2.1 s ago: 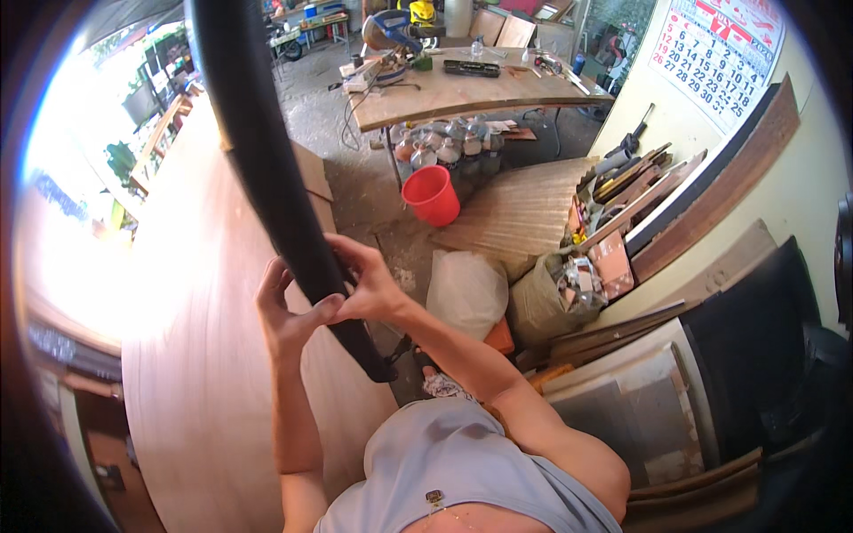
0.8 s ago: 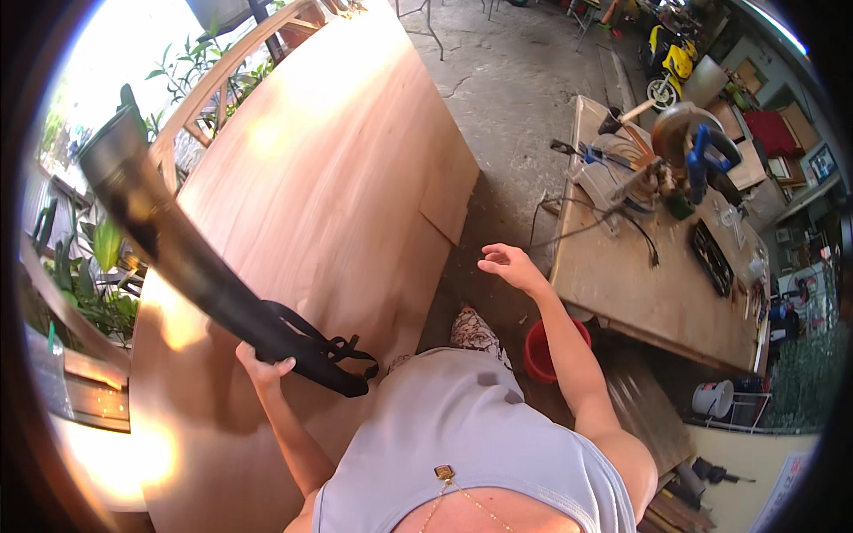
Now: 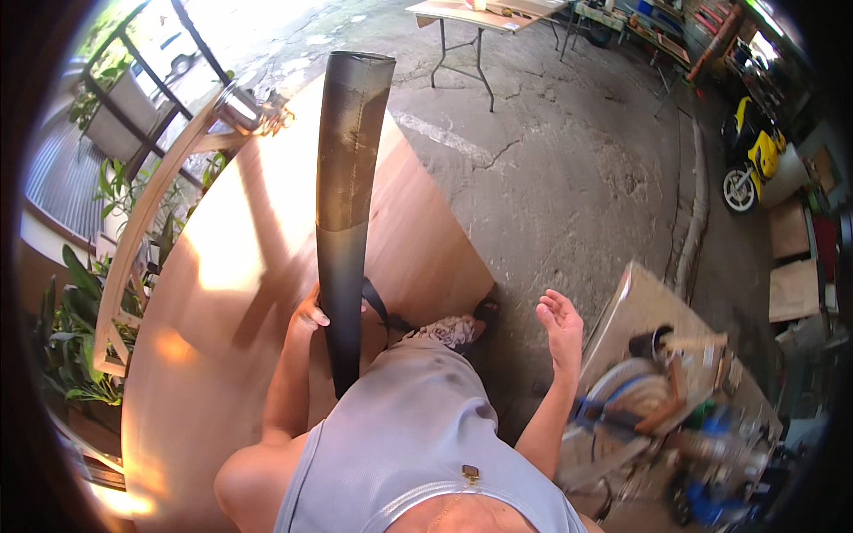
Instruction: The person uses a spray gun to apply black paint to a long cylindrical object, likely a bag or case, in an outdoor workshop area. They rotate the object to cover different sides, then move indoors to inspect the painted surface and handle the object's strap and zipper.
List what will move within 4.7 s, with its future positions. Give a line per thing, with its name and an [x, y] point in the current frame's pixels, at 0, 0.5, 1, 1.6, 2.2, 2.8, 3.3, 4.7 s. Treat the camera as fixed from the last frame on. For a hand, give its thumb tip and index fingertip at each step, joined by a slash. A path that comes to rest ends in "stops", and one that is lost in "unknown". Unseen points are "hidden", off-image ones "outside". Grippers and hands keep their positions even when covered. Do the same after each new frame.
long black case with strap: [343, 233] [402, 125] [363, 131] [338, 153] [330, 77] [337, 74] [337, 60] [338, 59]
metal spray gun with cup: [253, 113] [253, 113] [253, 113] [210, 112] [322, 12] outside outside outside
left hand: [325, 325]/[357, 290] [397, 196]/[407, 167] [440, 179]/[411, 161] [448, 116]/[399, 128] [407, 75]/[380, 89] [354, 90]/[350, 90] [347, 74]/[349, 73] [356, 68]/[345, 71]
right hand: [540, 308]/[547, 292] [552, 117]/[552, 118] [351, 50]/[342, 57] [271, 111]/[272, 127] [332, 24]/[325, 31] outside outside outside

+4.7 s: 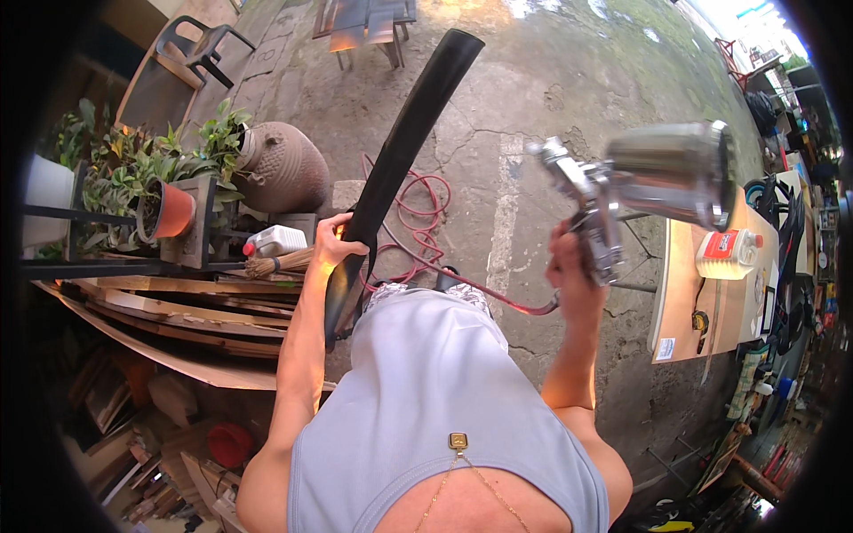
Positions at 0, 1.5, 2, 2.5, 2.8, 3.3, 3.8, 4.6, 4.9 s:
long black case with strap: [386, 180] [380, 186] [374, 186] [372, 191] [365, 192] [362, 202] [349, 208] stops
metal spray gun with cup: [610, 187] [627, 183] [612, 188] [563, 181] [594, 176] [625, 182] [590, 154] [595, 154] [597, 155]
left hand: [363, 248]/[363, 221] [361, 247]/[336, 227] [354, 246]/[325, 232] [345, 246]/[321, 238] [342, 250]/[316, 242] [334, 274]/[343, 255] [315, 283]/[335, 256] [323, 288]/[351, 264] [323, 285]/[350, 261]
right hand: [561, 234]/[558, 229] [578, 221]/[570, 217] [558, 237]/[555, 237] [534, 242]/[534, 237] [543, 231]/[543, 231] [588, 236]/[576, 207] [542, 219]/[539, 203] [550, 216]/[551, 216] [553, 222]/[553, 218]

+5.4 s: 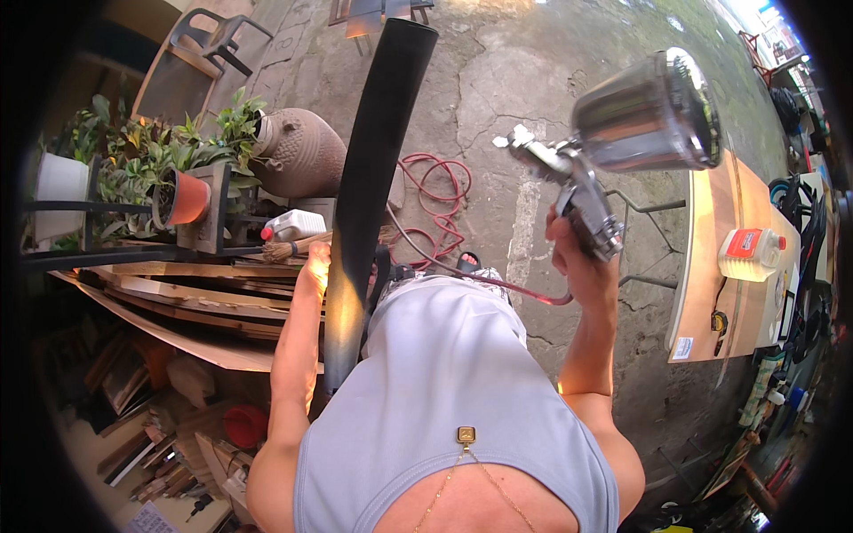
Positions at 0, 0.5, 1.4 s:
metal spray gun with cup: [586, 155] [553, 171] [535, 181]
right hand: [544, 229]/[547, 222] [533, 238]/[540, 235] [523, 252]/[528, 240]

